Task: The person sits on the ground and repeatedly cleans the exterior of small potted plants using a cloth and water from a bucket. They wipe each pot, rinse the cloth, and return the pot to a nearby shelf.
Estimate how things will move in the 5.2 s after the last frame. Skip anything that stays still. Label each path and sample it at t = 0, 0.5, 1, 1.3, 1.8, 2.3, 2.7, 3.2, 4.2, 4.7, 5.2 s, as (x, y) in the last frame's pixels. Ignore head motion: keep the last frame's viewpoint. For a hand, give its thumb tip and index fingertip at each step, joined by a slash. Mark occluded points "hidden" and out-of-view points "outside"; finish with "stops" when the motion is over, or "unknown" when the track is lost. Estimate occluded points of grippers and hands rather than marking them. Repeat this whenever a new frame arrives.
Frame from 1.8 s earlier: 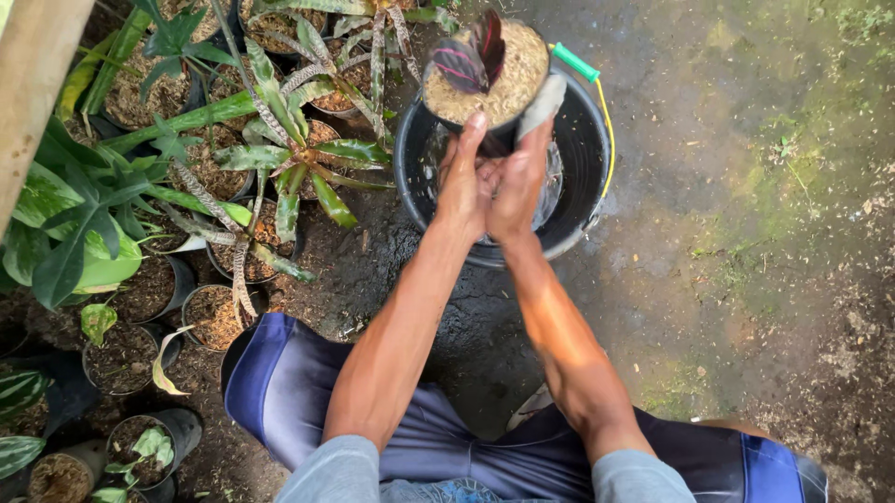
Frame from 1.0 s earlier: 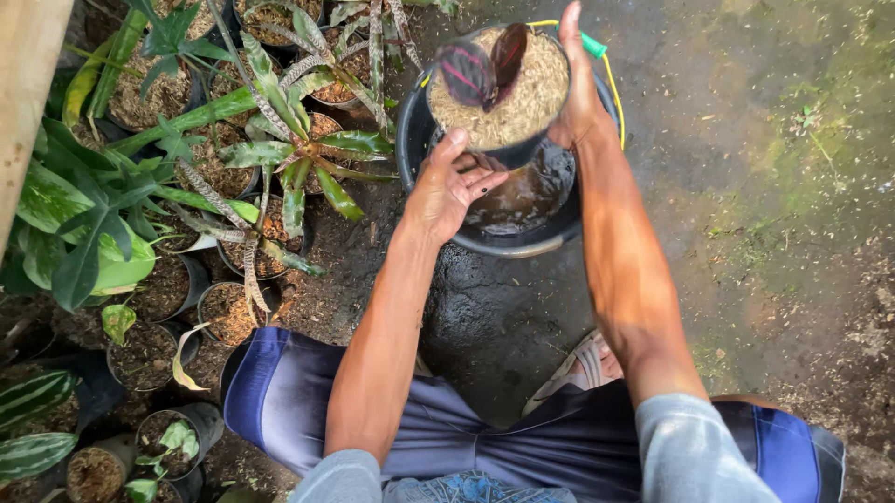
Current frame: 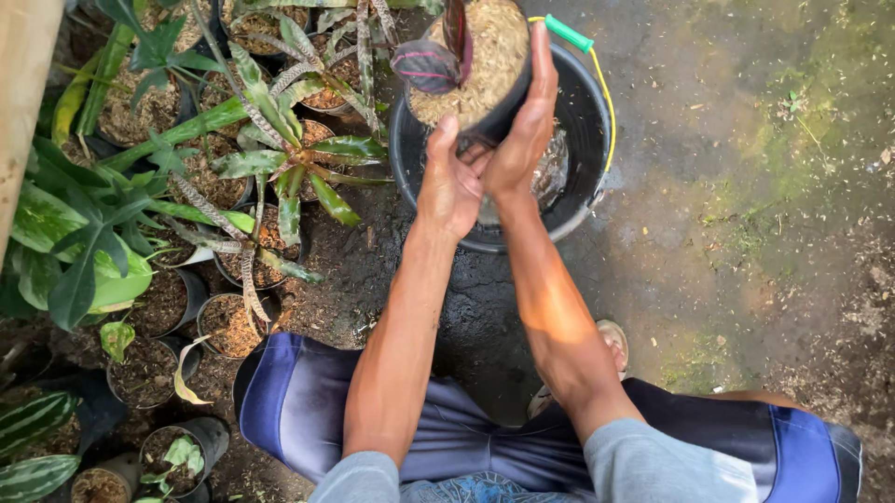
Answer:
black pot with small purple-leaved plant: (470, 67) (476, 64) (477, 76) (512, 110) (534, 123) (610, 105) (524, 101) (448, 134) stops
left hand: (452, 122)/(472, 113) (445, 123)/(469, 114) (453, 130)/(466, 118) (455, 164)/(471, 130) (479, 153)/(478, 122) (533, 191)/(516, 160) (460, 135)/(465, 121) (411, 153)/(427, 160) (416, 159)/(427, 163) stops
right hand: (540, 108)/(543, 31) (534, 85)/(515, 97) (595, 59)/(530, 37) outside/(528, 18) (598, 102)/(581, 115) (686, 107)/(654, 113) (590, 87)/(572, 101) (518, 110)/(502, 121) (529, 134)/(522, 140) (517, 88)/(499, 97) (504, 107)/(491, 123)

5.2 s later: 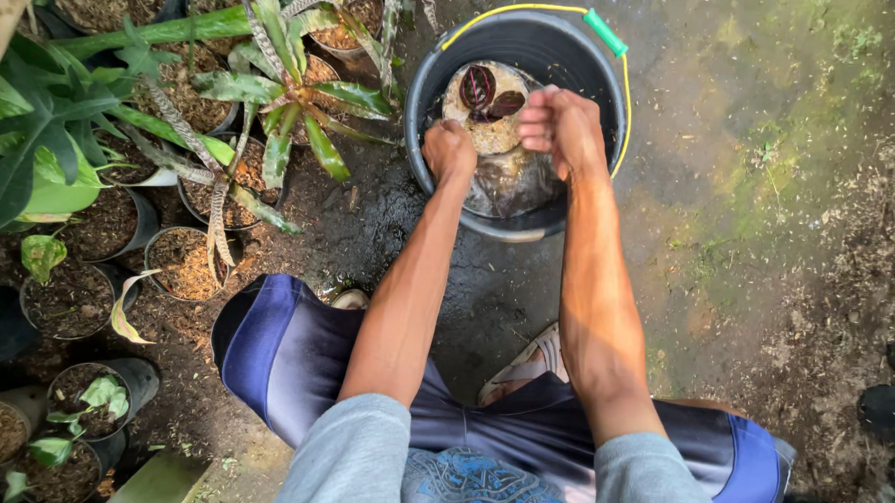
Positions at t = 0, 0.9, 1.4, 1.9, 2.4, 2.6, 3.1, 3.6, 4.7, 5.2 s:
black pot with small purple-leaved plant: (485, 109) (550, 101) (619, 78) (702, 29) outside outside hidden hidden outside outside
wet grey cloth: (522, 169) (522, 169) (532, 165) (543, 146) (771, 141) hidden hidden hidden hidden hidden
left hand: (450, 122)/(459, 134) (471, 134)/(476, 117) (506, 158)/(496, 153) (534, 104)/(510, 124) outside unknown
right hand: (563, 95)/(542, 107) (604, 104)/(588, 114) (702, 70)/(675, 80) (821, 28)/(781, 51) outside outside unknown

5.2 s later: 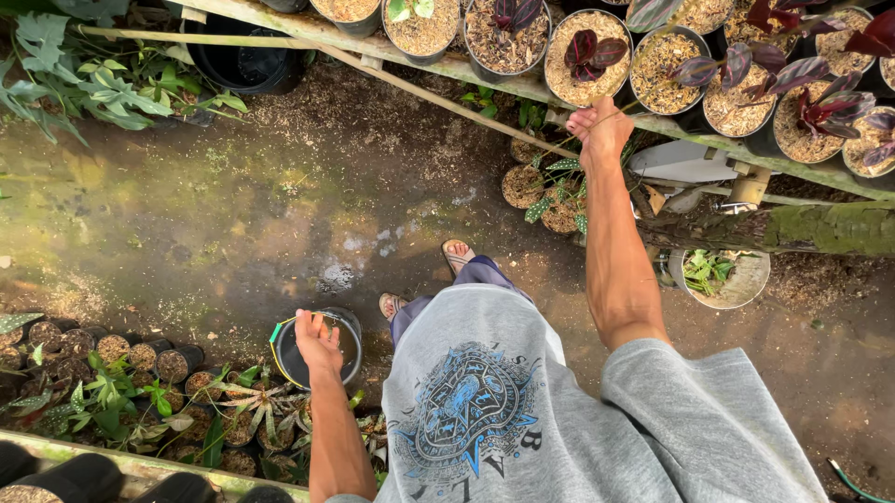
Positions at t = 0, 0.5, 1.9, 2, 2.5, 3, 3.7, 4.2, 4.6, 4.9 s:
black pot with small purple-leaved plant: (587, 61) (570, 49) (558, 212) (560, 231) (547, 236) (485, 138) (525, 12) outside outside outside
black pot with striped leaves and one dried leaf: hidden hidden outside outside outside outside (300, 125) (291, 140) stops
left hand: (297, 313)/(306, 311) (298, 289)/(303, 284) (523, 31)/(512, 27) (519, 15)/(498, 21) (507, 19)/(510, 20) (353, 38)/(375, 42) (291, 179)/(308, 172) (288, 190)/(303, 183) stops
right hand: (599, 95)/(591, 108) (581, 86)/(568, 98) (575, 244)/(579, 231) (575, 264)/(579, 252) (564, 266)/(567, 255) (513, 172)/(513, 158) (531, 48)/(526, 55) (532, 23)/(543, 25) (531, 11)/(537, 3) (535, 2)/(541, 8)

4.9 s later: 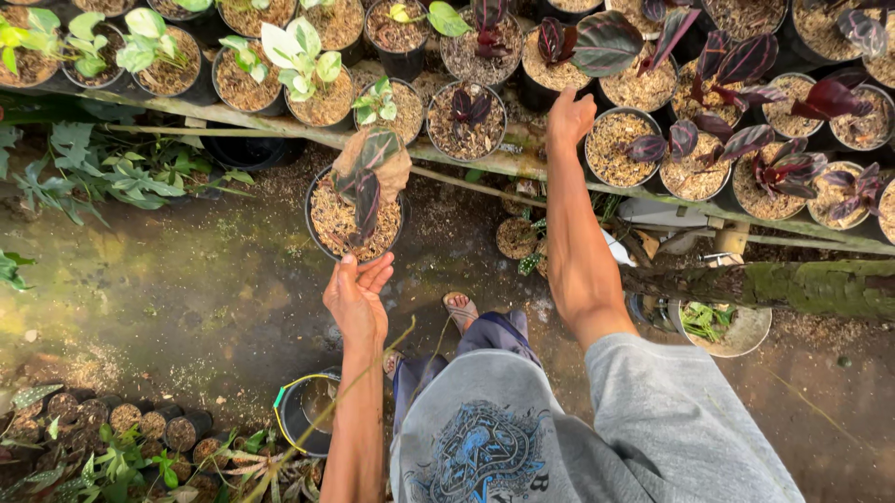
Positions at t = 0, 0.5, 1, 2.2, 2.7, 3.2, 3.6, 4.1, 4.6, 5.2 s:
black pot with small purple-leaved plant: (558, 59) (569, 62) (569, 62) (569, 62) (576, 69) (571, 66) (550, 75) (550, 75) hidden hidden
black pot with striped leaves and one dried leaf: (355, 214) (355, 220) (355, 218) (355, 218) (357, 232) (362, 235) (360, 244) (316, 294) (259, 393) (234, 458)
left hand: (346, 256)/(358, 252) (346, 263)/(358, 258) (347, 264)/(360, 260) (349, 262)/(360, 260) (350, 272)/(361, 270) (355, 277)/(365, 275) (357, 286)/(367, 287) (322, 332)/(340, 324) (282, 435)/(276, 424) (257, 473)/(263, 458)
right hand: (572, 89)/(577, 93) (628, 80)/(625, 83) (619, 80)/(620, 86) (571, 107)/(579, 113) (587, 93)/(578, 98) (586, 94)/(574, 98) (546, 128)/(540, 136) (391, 293)/(385, 256) (291, 375)/(281, 361) (246, 432)/(242, 432)

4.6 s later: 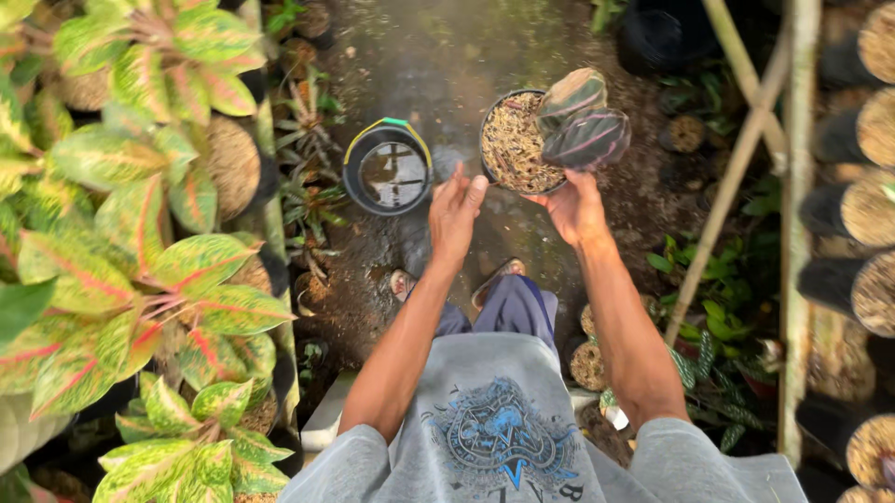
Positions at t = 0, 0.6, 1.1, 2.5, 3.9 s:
black pot with striped leaves and one dried leaf: (527, 142) (368, 137) (323, 157) (348, 188) (368, 177)
left hand: (481, 184)/(461, 165) (361, 164)/(355, 156) (314, 181)/(314, 166) (352, 208)/(343, 200) (348, 206)/(353, 191)
right hand: (570, 165)/(551, 140) (396, 131)/(382, 125) (366, 172)/(361, 168) (374, 184)/(366, 164) (391, 150)/(369, 143)

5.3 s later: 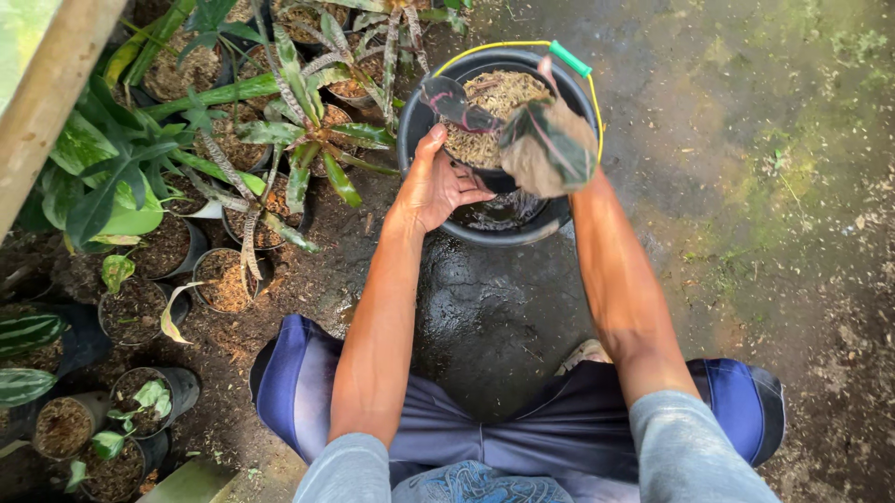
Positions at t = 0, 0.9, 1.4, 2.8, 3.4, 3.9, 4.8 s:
black pot with striped leaves and one dried leaf: (501, 123) (451, 83) (505, 147) (544, 94) (520, 97) (525, 108) (519, 112)
wet grey cloth: hidden (515, 162) hidden (481, 205) stops
left hand: (435, 129)/(465, 131) (403, 116)/(455, 118) (434, 149)/(463, 135) (489, 186)/(482, 155) (494, 154)/(463, 123) (462, 143)/(477, 130) (449, 116)/(451, 91)
right hand: (547, 68)/(506, 82) (564, 106)/(539, 93) (561, 22)/(459, 67) (643, 88)/(566, 78) (578, 119)/(544, 117) (592, 125)/(556, 123) (594, 126)/(549, 127)

